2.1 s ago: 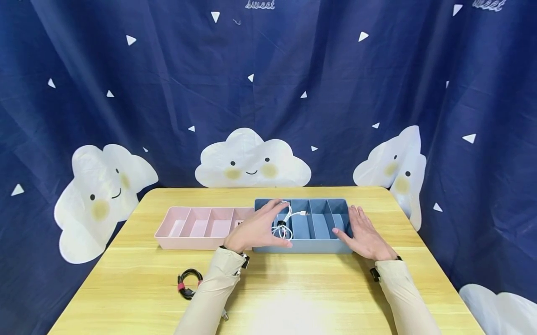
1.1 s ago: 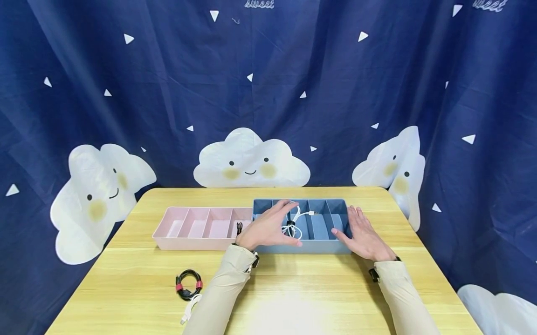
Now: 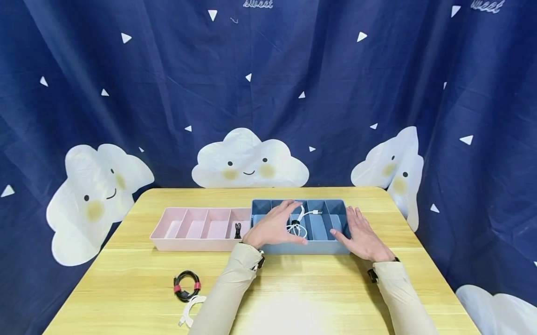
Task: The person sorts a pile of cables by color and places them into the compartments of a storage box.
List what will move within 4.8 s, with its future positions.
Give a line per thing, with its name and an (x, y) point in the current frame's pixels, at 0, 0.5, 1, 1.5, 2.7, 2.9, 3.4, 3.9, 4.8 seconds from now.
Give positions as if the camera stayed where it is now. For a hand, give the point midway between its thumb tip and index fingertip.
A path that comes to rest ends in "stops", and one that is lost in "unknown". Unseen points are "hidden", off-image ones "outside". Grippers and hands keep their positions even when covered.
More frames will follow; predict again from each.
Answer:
left hand: (303, 222) (306, 222) (306, 221) (307, 221) (308, 221) (307, 221) (306, 221) (300, 220) (273, 223)

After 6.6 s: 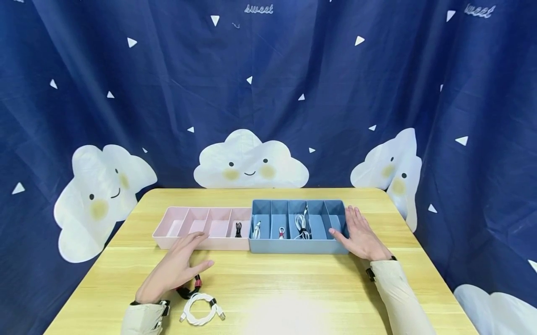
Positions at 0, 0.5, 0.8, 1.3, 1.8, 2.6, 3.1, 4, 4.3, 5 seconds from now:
left hand: (208, 249) (198, 258) (192, 264) (192, 273) stops

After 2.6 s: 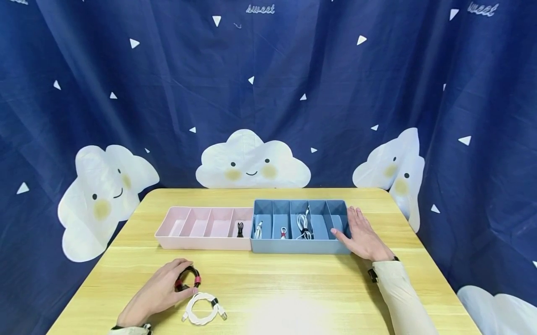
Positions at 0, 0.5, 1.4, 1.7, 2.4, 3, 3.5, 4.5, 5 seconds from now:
coiled black cable with red ties: (188, 281) (188, 281) (190, 279) (189, 279) (190, 277) (191, 275) (192, 273) (197, 268) (198, 264)
left hand: (192, 277) (192, 279) (193, 279) (193, 278) (194, 276) (194, 273) (195, 272) (200, 266) (202, 262)

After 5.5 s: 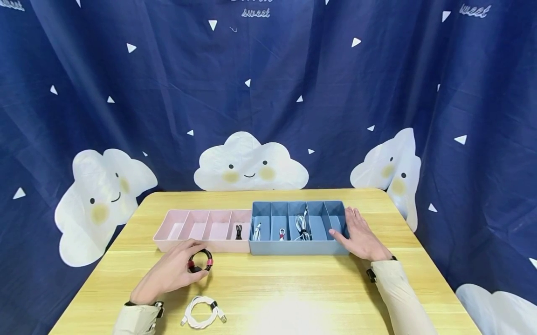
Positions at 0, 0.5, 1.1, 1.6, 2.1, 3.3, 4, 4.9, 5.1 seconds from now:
coiled black cable with red ties: (201, 262) (202, 257) (203, 253) (206, 248) (207, 242) (211, 228) (214, 225) stops
left hand: (205, 259) (207, 257) (208, 252) (209, 247) (211, 241) (214, 227) (218, 225) stops

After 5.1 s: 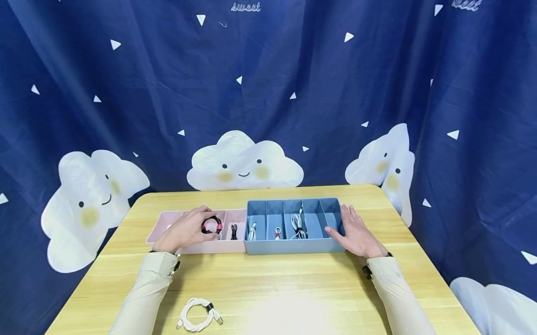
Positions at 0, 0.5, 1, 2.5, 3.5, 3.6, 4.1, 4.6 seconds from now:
left hand: (216, 226) (216, 226) (215, 226) (215, 225) (200, 240) (199, 243) (194, 269) (195, 293)

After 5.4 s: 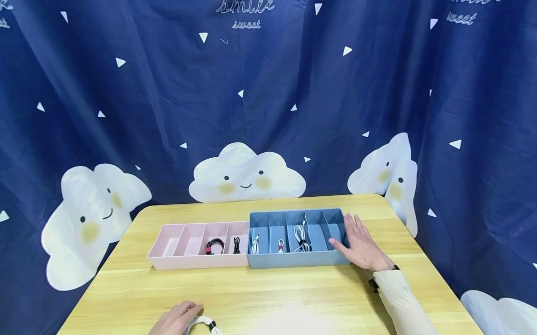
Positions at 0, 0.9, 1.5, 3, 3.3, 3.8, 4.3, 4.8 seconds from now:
coiled white cable with black strap: (201, 328) (203, 330) (203, 328) (210, 309) (211, 307) (218, 300) (221, 294) (228, 285)
left hand: (202, 326) (205, 332) (205, 332) (212, 312) (213, 309) (219, 302) (223, 296) (229, 285)

